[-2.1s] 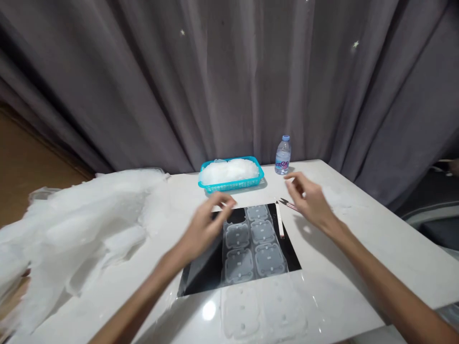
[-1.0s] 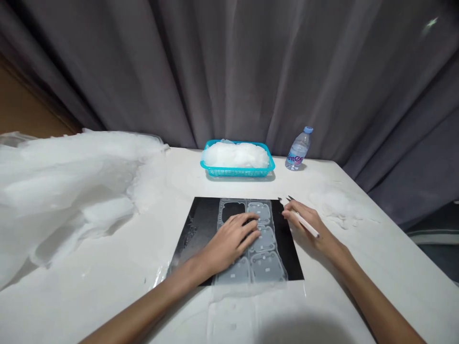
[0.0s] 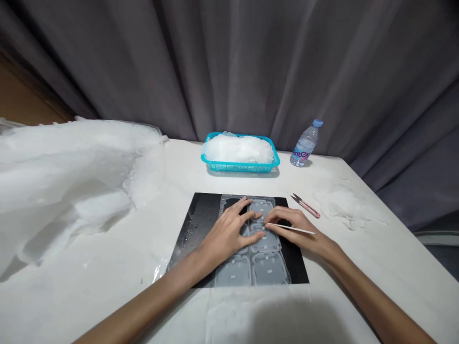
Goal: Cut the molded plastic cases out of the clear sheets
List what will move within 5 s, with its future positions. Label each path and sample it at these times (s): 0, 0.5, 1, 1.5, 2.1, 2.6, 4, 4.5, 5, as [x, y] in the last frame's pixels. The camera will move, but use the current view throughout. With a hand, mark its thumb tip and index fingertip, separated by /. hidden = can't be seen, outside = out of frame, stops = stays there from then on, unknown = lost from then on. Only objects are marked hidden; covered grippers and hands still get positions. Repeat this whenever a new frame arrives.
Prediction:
white craft knife: [290, 228] [287, 234] [294, 231] [285, 242] [299, 197] [311, 226] [280, 221] [280, 207] [277, 225]
clear plastic case: [262, 209] [262, 209] [262, 209] [262, 209] [265, 195] [252, 227] [252, 226] [256, 232] [238, 215]
left hand: [262, 235]/[259, 216] [261, 235]/[258, 217] [262, 235]/[259, 215] [261, 235]/[258, 214] [261, 231]/[250, 198] [258, 214]/[254, 219] [255, 214]/[251, 216] [260, 225]/[257, 231] [243, 205]/[240, 202]
right hand: [267, 225]/[266, 229] [268, 228]/[265, 232] [275, 226]/[271, 230] [268, 231]/[260, 229] [277, 184]/[274, 189] [284, 207]/[267, 221] [261, 212]/[260, 218] [273, 198]/[272, 203] [270, 209]/[272, 207]

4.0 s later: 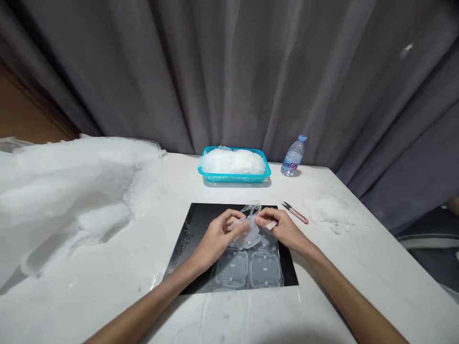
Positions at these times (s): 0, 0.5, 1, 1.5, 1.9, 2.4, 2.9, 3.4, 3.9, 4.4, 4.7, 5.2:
white craft knife: [270, 226] [271, 214] [269, 231] [266, 228] [266, 225] [270, 215] [292, 237] [289, 247] [287, 253] [292, 252] [287, 261] [289, 215]
clear molded plastic sheet: [249, 265] [248, 266] [247, 263] [245, 256] [246, 258] [249, 261] stops
clear plastic case: [246, 233] [249, 238] [234, 223] [209, 153] hidden hidden hidden hidden hidden hidden hidden hidden
clear plastic case: [265, 242] [265, 242] [265, 242] [265, 242] [265, 242] [265, 242] [265, 242] [265, 242] [265, 242] [265, 242] [265, 242] [258, 214]
left hand: [248, 221]/[245, 224] [253, 231]/[250, 237] [237, 213]/[235, 211] [212, 148]/[210, 145] [214, 164]/[211, 158] [250, 233]/[250, 222] [251, 248]/[252, 235] [258, 267]/[261, 253] [258, 269]/[262, 254] [258, 269]/[259, 253] stops
right hand: [254, 219]/[254, 225] [266, 207]/[266, 211] [264, 217]/[265, 215] [263, 214]/[258, 206] [263, 211]/[257, 204] [266, 202]/[259, 203] [269, 235]/[271, 238] [268, 245]/[267, 249] [265, 248]/[260, 251] [272, 248]/[268, 249] [265, 251]/[261, 251] [272, 208]/[266, 211]

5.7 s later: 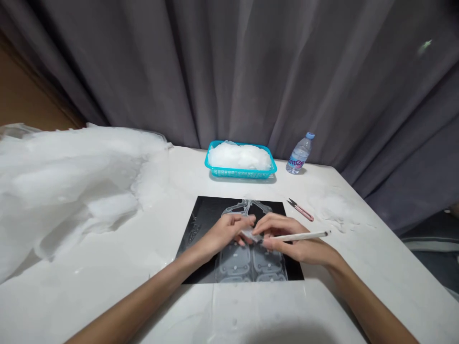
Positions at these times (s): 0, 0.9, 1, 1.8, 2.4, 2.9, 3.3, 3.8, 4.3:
white craft knife: [298, 237] [269, 217] [280, 215] [271, 223] [285, 222] [281, 235] [284, 226] [273, 238] [267, 239]
clear plastic case: [250, 234] [251, 237] [249, 235] [252, 241] [237, 229] [244, 233] [248, 226] [238, 217] [207, 149]
left hand: [257, 214]/[255, 229] [255, 229]/[251, 227] [253, 225]/[252, 225] [254, 241]/[254, 248] [249, 223]/[244, 217] [251, 228]/[246, 217] [248, 221]/[247, 214] [237, 210]/[237, 206] [221, 151]/[214, 147]
right hand: [268, 235]/[258, 236] [262, 203]/[264, 209] [266, 203]/[266, 209] [255, 219]/[257, 228] [276, 216]/[273, 208] [259, 224]/[259, 227] [263, 217]/[264, 222] [262, 218]/[262, 226] [260, 219]/[258, 223]

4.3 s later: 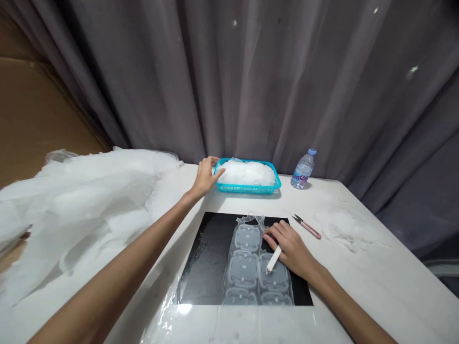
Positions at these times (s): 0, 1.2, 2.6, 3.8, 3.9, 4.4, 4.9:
white craft knife: [275, 258] [271, 260] [284, 249] [277, 252] [278, 246] [257, 236] [264, 248]
clear molded plastic sheet: [259, 271] [260, 279] [255, 277] [256, 279] [257, 280] stops
clear plastic case: [247, 237] [247, 237] [242, 240] [242, 250] [244, 254] [252, 262] [246, 263]
left hand: [229, 168]/[223, 165] [247, 266]/[250, 241] [243, 229]/[245, 248] [245, 242]/[238, 235] [247, 247]/[242, 237] [251, 267]/[251, 263] [250, 258]/[248, 256]
right hand: [267, 236]/[266, 240] [251, 253]/[250, 258] [255, 247]/[249, 248] [256, 250]/[251, 239] [255, 240]/[252, 238] [253, 236]/[254, 240] [252, 244]/[253, 249]

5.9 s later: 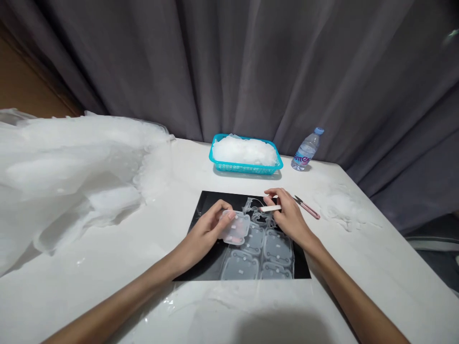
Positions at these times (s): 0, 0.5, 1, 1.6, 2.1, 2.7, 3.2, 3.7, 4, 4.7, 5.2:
white craft knife: [270, 208] [270, 226] [269, 143] [297, 238] [283, 241] [283, 251] [299, 206] [287, 224] [261, 208] [258, 224] [259, 220]
clear molded plastic sheet: [262, 254] [259, 258] [253, 249] [239, 238] [238, 240] [238, 238] [236, 235] [231, 238] [235, 238] [238, 232] [239, 231]
clear plastic case: [235, 227] [244, 225] [265, 143] hidden hidden hidden hidden hidden hidden hidden hidden
clear plastic case: [278, 247] [278, 247] [278, 247] [278, 247] [278, 247] [278, 247] [259, 200] [241, 234] [239, 236] [232, 223] [236, 234]
left hand: [235, 213]/[232, 220] [246, 235]/[244, 224] [243, 254]/[246, 223] [242, 236]/[243, 224] [254, 249]/[253, 224] [253, 242]/[253, 223] [251, 240]/[246, 207] [249, 220]/[247, 223] [244, 227]/[241, 237] [235, 213]/[226, 217] [242, 224]/[239, 230]
right hand: [265, 199]/[262, 198] [256, 214]/[254, 216] [267, 133]/[263, 143] [267, 233]/[268, 233] [260, 237]/[259, 240] [260, 240]/[254, 241] [276, 192]/[272, 197] [264, 207]/[253, 220] [247, 204]/[250, 214] [244, 215]/[243, 218] [257, 206]/[253, 213]

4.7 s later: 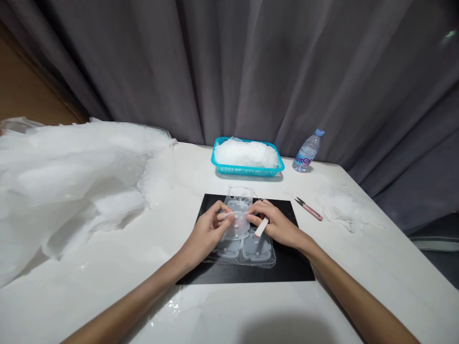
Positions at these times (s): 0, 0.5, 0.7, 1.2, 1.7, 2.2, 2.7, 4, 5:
white craft knife: [262, 226] [262, 222] [271, 218] [271, 247] [264, 249] [300, 227] [302, 256] [294, 277] [276, 233]
clear molded plastic sheet: [242, 234] [243, 234] [243, 234] [241, 237] [242, 231] [245, 229] [245, 225] [244, 225] [240, 217]
clear plastic case: [237, 226] [241, 236] [237, 227] [239, 228] [226, 139] hidden hidden hidden hidden
clear plastic case: [257, 247] [257, 247] [257, 247] [257, 247] [257, 247] [257, 247] [257, 247] [257, 247] [247, 254]
left hand: [238, 215]/[230, 219] [246, 227]/[243, 232] [242, 223]/[239, 215] [242, 232]/[242, 227] [234, 134]/[227, 135] [260, 262]/[261, 238] [255, 267]/[265, 254] [249, 287]/[262, 260] [252, 236]/[250, 233]
right hand: [248, 217]/[247, 220] [260, 208]/[257, 215] [268, 206]/[262, 205] [254, 237]/[251, 229] [253, 248]/[257, 236] [280, 218]/[271, 230] [272, 254]/[273, 258] [266, 259]/[257, 252] [261, 219]/[255, 228]

